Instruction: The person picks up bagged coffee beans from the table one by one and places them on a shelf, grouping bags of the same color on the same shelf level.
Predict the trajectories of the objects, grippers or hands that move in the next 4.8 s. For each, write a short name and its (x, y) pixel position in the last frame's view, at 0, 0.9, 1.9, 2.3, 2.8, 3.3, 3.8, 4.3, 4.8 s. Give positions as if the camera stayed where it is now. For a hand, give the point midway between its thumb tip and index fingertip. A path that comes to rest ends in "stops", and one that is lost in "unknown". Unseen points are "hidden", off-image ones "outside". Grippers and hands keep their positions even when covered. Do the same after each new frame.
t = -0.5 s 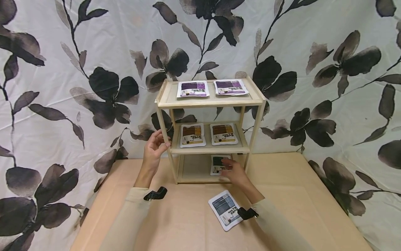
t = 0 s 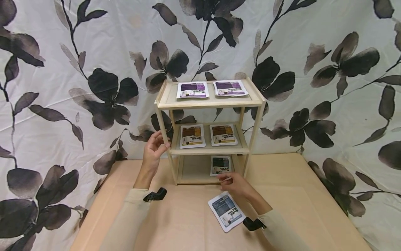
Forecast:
white coffee bag with blue-gray label: (227, 211) (227, 211) (226, 213) (224, 210) (217, 198) (210, 187) (201, 177) (198, 170) (197, 168)
right hand: (223, 182) (229, 200) (229, 206) (229, 201) (224, 190) (218, 180) (211, 171) (208, 165) (207, 163)

